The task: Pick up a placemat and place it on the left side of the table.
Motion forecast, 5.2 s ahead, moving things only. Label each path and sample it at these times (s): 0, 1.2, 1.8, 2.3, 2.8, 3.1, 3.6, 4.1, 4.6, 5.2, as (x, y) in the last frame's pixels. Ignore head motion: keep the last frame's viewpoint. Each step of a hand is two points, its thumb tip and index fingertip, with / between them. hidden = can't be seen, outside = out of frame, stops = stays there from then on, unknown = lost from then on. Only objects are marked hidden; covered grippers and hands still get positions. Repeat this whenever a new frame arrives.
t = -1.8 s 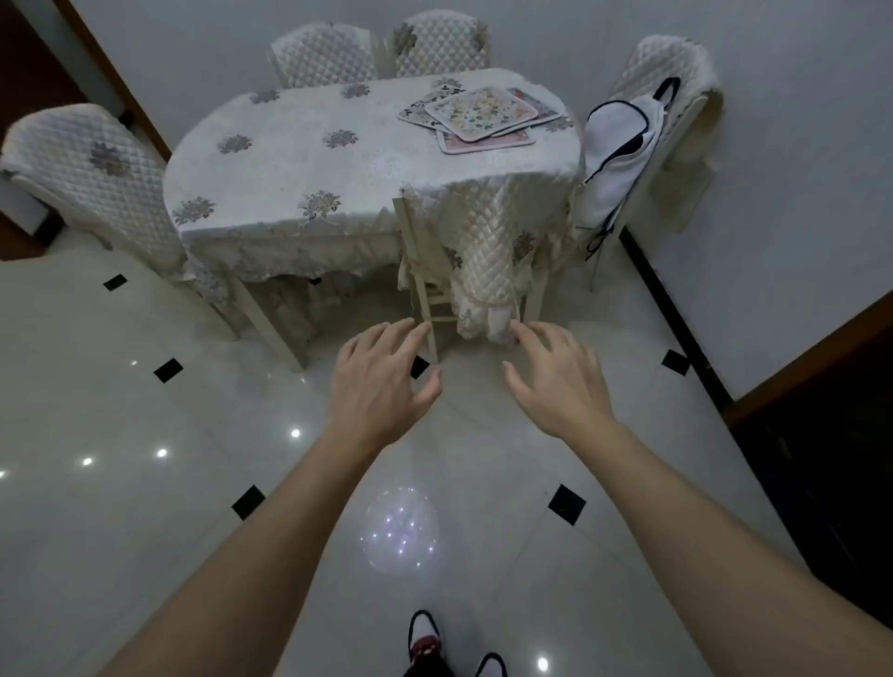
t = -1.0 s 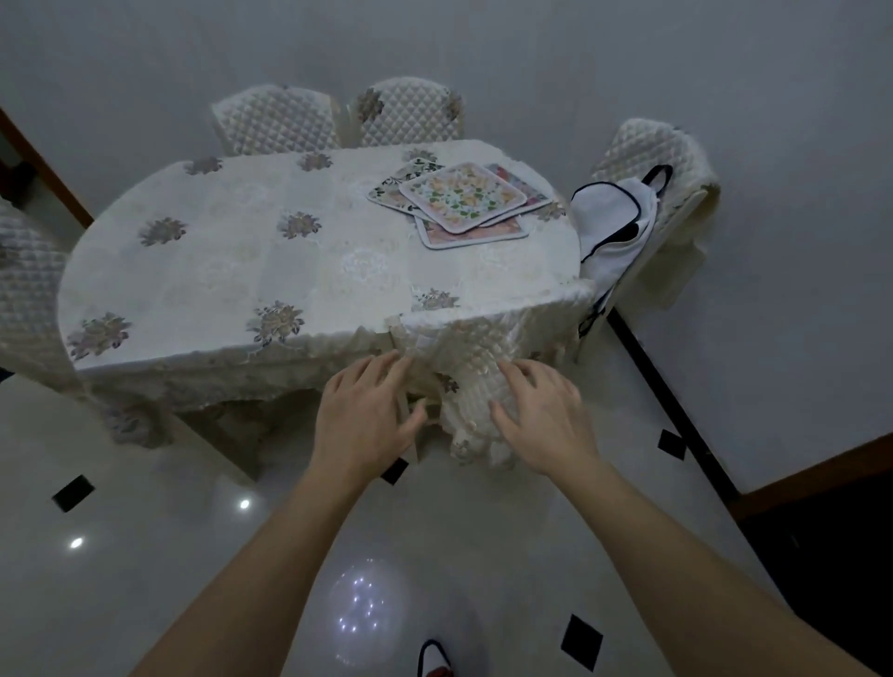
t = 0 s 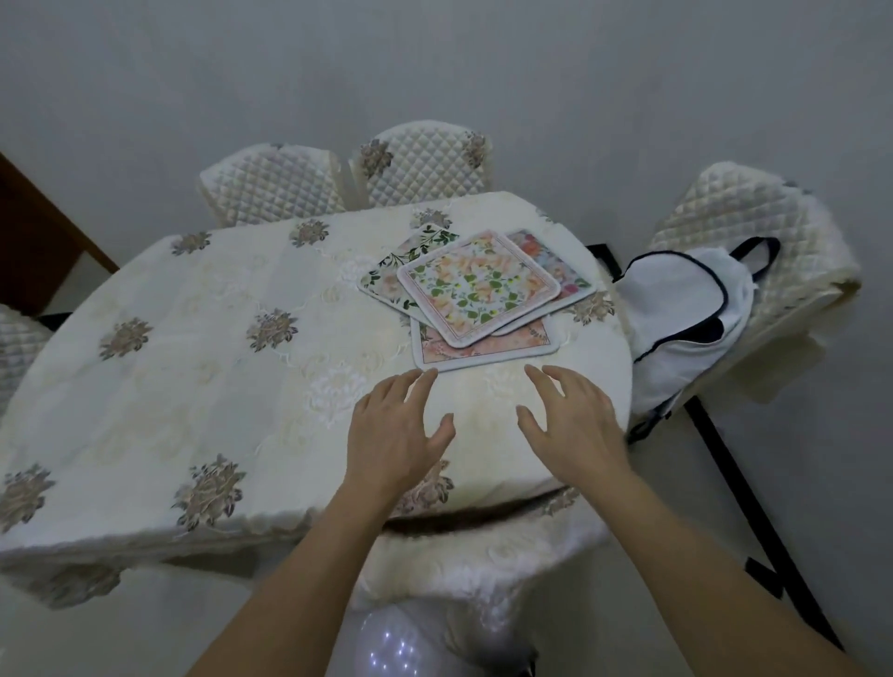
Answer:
peach floral placemat with green leaves and pink lettered border: (477, 285) (474, 280) (479, 286) (467, 289) (443, 301) (396, 339) (229, 470) outside outside (122, 393)
left hand: (447, 416)/(429, 374) (446, 287)/(428, 295) (432, 285)/(427, 286) (409, 282)/(412, 287) (362, 295)/(371, 317) (305, 353)/(318, 376) (78, 567)/(101, 555) outside outside (26, 400)/(37, 405)
right hand: (525, 410)/(534, 372) (524, 269)/(531, 259) (518, 263)/(524, 262) (522, 265)/(522, 266) (511, 269)/(509, 276) (464, 293)/(463, 301) (293, 376)/(298, 386) (53, 489)/(63, 495) (37, 460)/(49, 460) (190, 365)/(185, 368)

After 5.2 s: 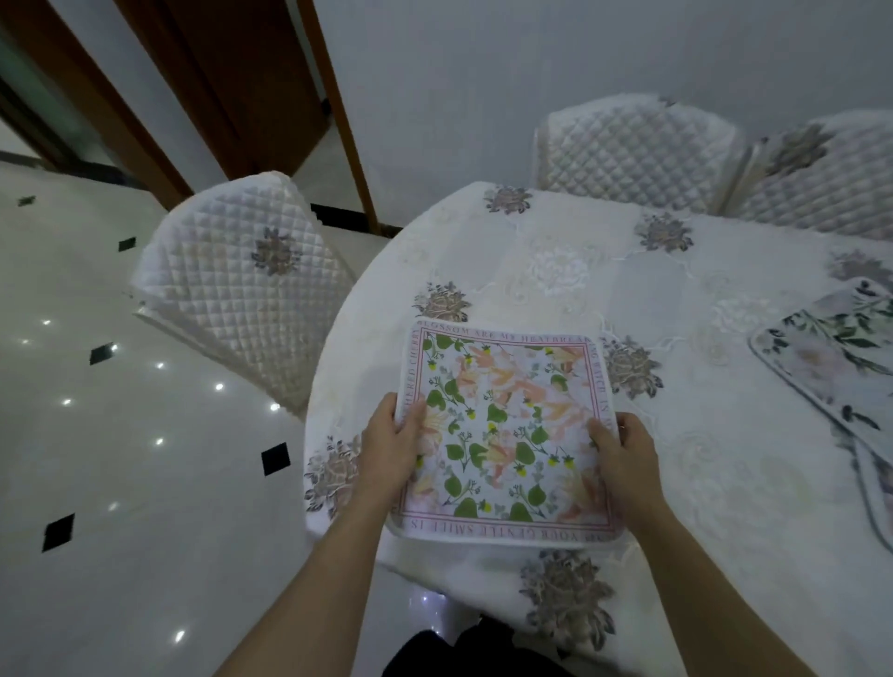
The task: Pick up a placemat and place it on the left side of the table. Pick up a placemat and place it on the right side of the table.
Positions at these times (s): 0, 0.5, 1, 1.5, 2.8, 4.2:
peach floral placemat with green leaves and pink lettered border: (507, 426) (548, 439) (538, 459) (535, 467) (532, 470) (560, 465)
left hand: (419, 402)/(423, 409) (479, 390)/(478, 400) (471, 418)/(463, 428) (467, 428)/(444, 434) (557, 458)/(566, 411) outside
right hand: (594, 420)/(593, 427) (639, 458)/(635, 464) (621, 476)/(624, 481) (614, 490)/(632, 500) (644, 495)/(688, 473) outside

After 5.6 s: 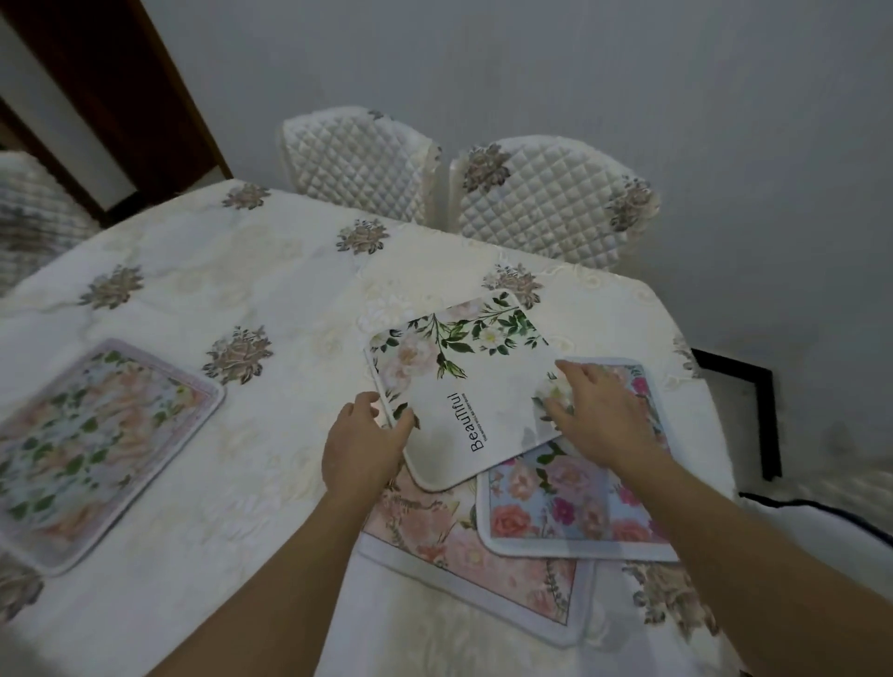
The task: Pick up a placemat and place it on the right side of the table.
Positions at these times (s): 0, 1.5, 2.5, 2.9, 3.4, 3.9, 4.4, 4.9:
white floral placemat reading 'Beautiful': (467, 384) (447, 449) outside outside outside outside outside outside
left hand: (409, 407)/(375, 395) (352, 441)/(335, 427) outside outside outside outside outside outside
right hand: (548, 398)/(562, 363) (518, 401)/(512, 385) outside/(165, 568) outside outside outside outside outside

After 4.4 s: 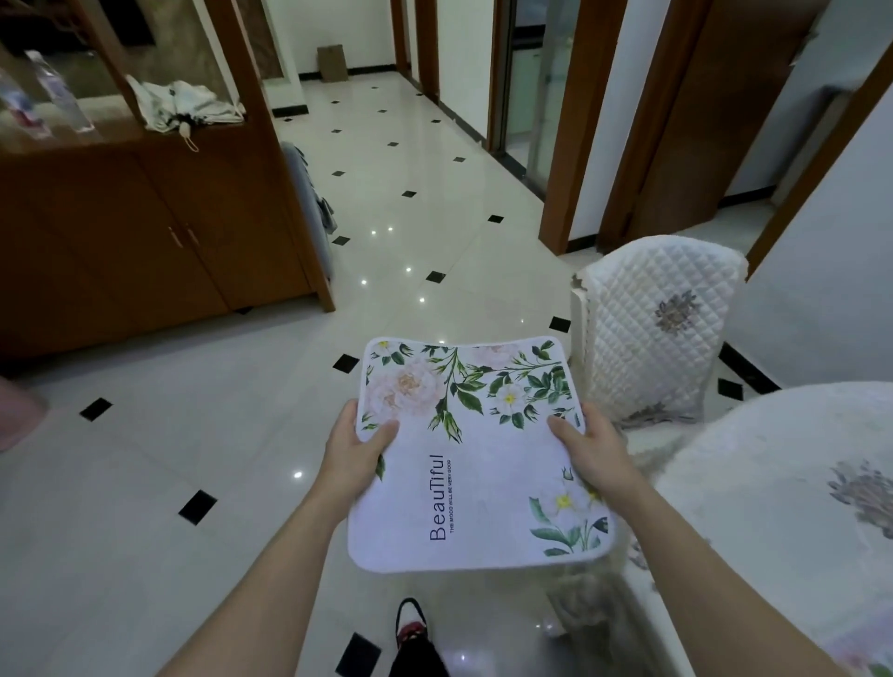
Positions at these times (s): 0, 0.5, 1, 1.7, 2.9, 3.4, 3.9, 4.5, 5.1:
white floral placemat reading 'Beautiful': (474, 449) (427, 315) (477, 237) (555, 190) (728, 180) (847, 197) outside outside outside
left hand: (394, 422)/(386, 412) (373, 287)/(368, 277) (438, 212)/(436, 200) (529, 166)/(529, 159) (720, 154)/(728, 151) (851, 169)/(863, 166) outside outside outside
right hand: (553, 418)/(551, 409) (489, 303)/(492, 300) (523, 233)/(527, 231) (593, 190)/(599, 188) (758, 187)/(767, 193) (874, 212)/(886, 218) outside outside outside

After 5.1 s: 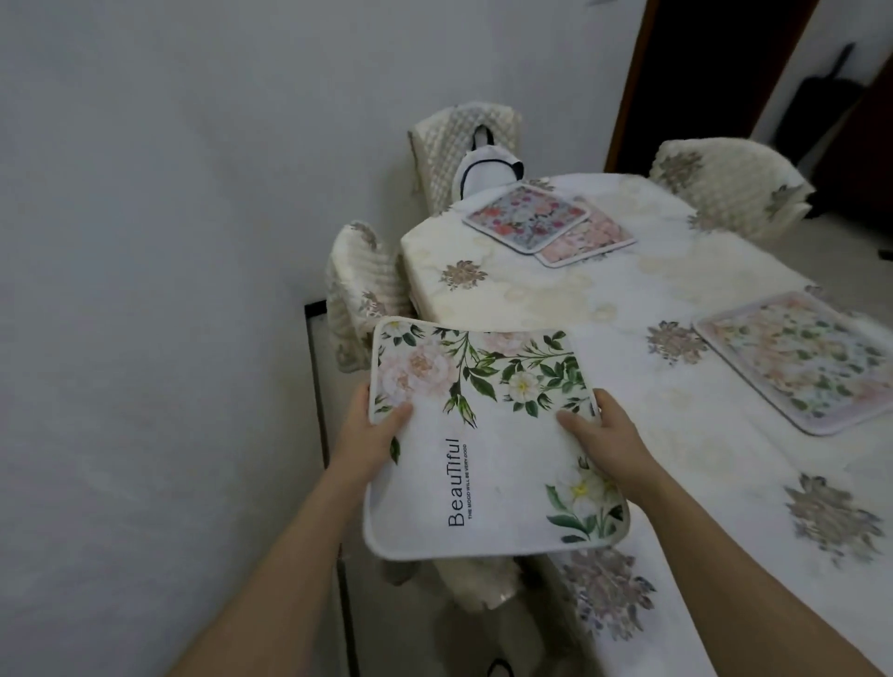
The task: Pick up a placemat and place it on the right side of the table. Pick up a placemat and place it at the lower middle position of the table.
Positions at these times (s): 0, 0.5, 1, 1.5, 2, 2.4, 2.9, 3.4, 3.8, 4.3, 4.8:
white floral placemat reading 'Beautiful': (488, 433) (560, 386) (599, 442) (611, 451) stops
left hand: (411, 407)/(395, 387) (509, 329)/(506, 315) (577, 365)/(582, 355) (588, 382)/(578, 376) (584, 377)/(571, 375) (601, 415)/(628, 387) (588, 403)/(606, 371) (531, 355)/(539, 336) (458, 304)/(462, 282) (467, 270)/(473, 258) (482, 245)/(492, 234)
right hand: (559, 408)/(565, 399) (626, 384)/(635, 375) (654, 468)/(683, 484) (661, 480)/(687, 504) (655, 482)/(687, 511) (620, 442)/(661, 433) (629, 480)/(687, 492) (606, 418)/(647, 411) (522, 335)/(551, 316) (501, 288)/(531, 274) (500, 265)/(531, 256)

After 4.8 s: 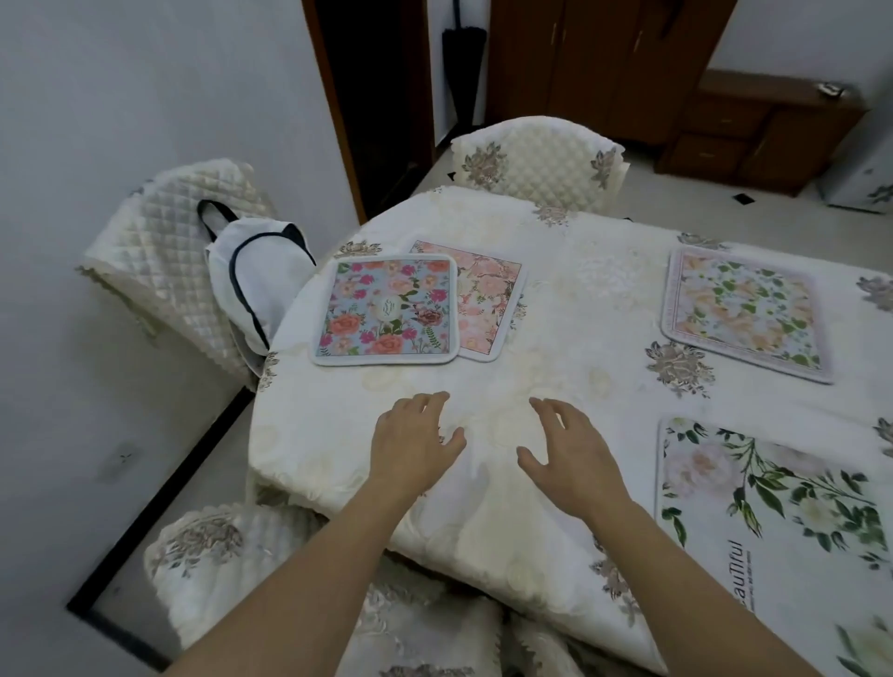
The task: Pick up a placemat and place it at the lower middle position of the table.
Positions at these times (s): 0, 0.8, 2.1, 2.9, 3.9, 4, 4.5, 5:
blue placemat with pink and orange roses: (388, 309) (388, 309) (389, 318) (406, 409) (411, 423) stops
left hand: (458, 426)/(441, 393) (332, 362)/(317, 344) (343, 304)/(332, 299) (346, 370)/(343, 372) (358, 387)/(348, 391) (359, 388)/(345, 392) (367, 400)/(368, 371) (391, 394)/(394, 358)
right hand: (521, 446)/(537, 398) (426, 363)/(449, 330) (437, 313)/(449, 316) (472, 412)/(480, 421) (469, 430)/(494, 437) (468, 431)/(491, 438) (463, 426)/(479, 413) (411, 404)/(446, 378)

